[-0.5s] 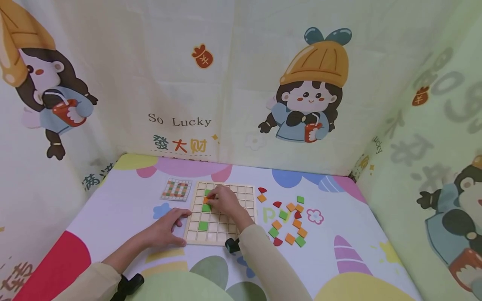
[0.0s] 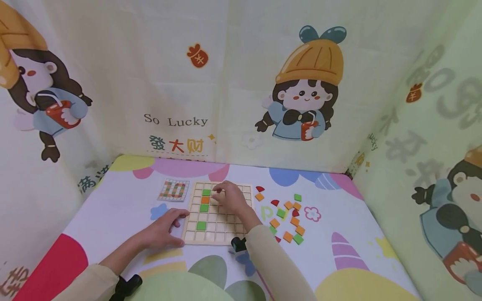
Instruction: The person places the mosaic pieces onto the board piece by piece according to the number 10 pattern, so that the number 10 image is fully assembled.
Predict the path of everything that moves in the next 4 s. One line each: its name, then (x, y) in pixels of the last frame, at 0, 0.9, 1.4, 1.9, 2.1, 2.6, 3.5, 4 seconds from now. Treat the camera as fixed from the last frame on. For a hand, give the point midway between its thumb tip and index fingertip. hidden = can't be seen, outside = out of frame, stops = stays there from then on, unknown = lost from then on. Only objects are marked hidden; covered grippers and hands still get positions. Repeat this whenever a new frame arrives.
orange square tile: (259, 197) (259, 197) (259, 197) (259, 197) (259, 197) (259, 198) (248, 195) (238, 195)
right hand: (211, 195) (238, 193) (250, 196) (258, 199) (259, 200) (258, 201) (247, 198) (237, 198)

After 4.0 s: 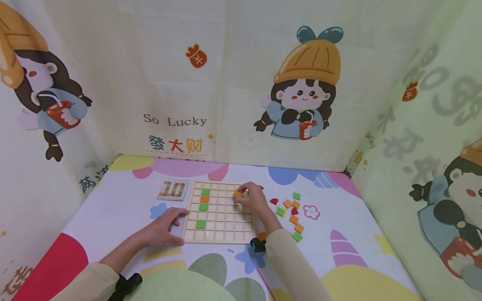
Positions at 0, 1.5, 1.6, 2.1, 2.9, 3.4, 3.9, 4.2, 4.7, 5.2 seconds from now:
orange square tile: (237, 194) (215, 192) (214, 192) (209, 193) (202, 191) (199, 191) stops
right hand: (237, 197) (214, 194) (212, 194) (208, 195) (200, 193) (196, 192) (194, 193) (194, 192) (202, 190) (214, 192)

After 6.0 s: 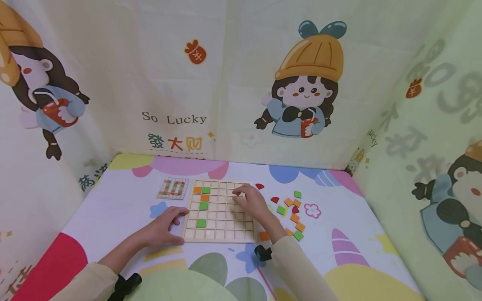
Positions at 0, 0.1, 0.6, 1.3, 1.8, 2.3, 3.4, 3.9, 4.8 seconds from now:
orange square tile: (275, 220) (275, 220) (275, 220) (275, 220) (275, 220) (276, 218) (263, 218) (244, 217) (218, 214)
right hand: (232, 197) (234, 197) (249, 201) (267, 214) (273, 222) (276, 222) (263, 221) (243, 220) (217, 216)

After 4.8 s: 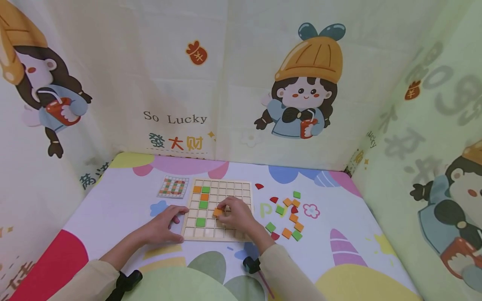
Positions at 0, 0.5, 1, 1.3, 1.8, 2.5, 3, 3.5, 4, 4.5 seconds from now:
orange square tile: (218, 213) (208, 211) (204, 213) stops
right hand: (216, 215) (206, 214) (201, 214) (200, 215) (200, 215) (212, 214) (230, 217) (249, 224) (260, 233) (262, 239)

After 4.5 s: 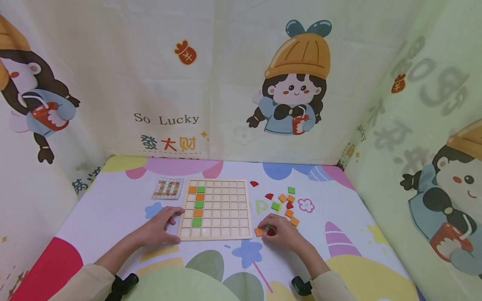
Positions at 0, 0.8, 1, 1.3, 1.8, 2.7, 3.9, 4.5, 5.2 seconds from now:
orange square tile: (259, 232) (259, 231) (259, 230) (255, 226) (243, 223) (215, 218) (193, 222) (186, 222) (187, 221)
right hand: (259, 235) (258, 236) (259, 234) (255, 231) (242, 227) (214, 222) (191, 225) (184, 225) (195, 222)

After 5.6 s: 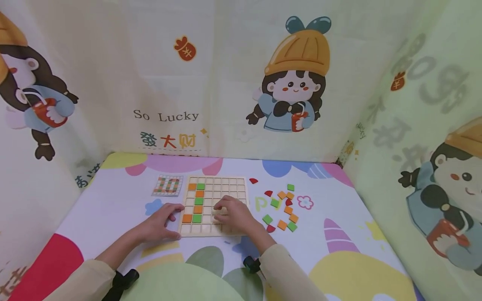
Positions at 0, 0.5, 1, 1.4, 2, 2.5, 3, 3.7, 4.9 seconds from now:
orange square tile: (282, 225) (282, 225) (282, 225) (282, 225) (281, 225) (280, 225) (261, 218) (241, 216) (216, 219)
right hand: (213, 216) (238, 213) (258, 217) (274, 226) (279, 228) (279, 229) (260, 222) (239, 219) (213, 223)

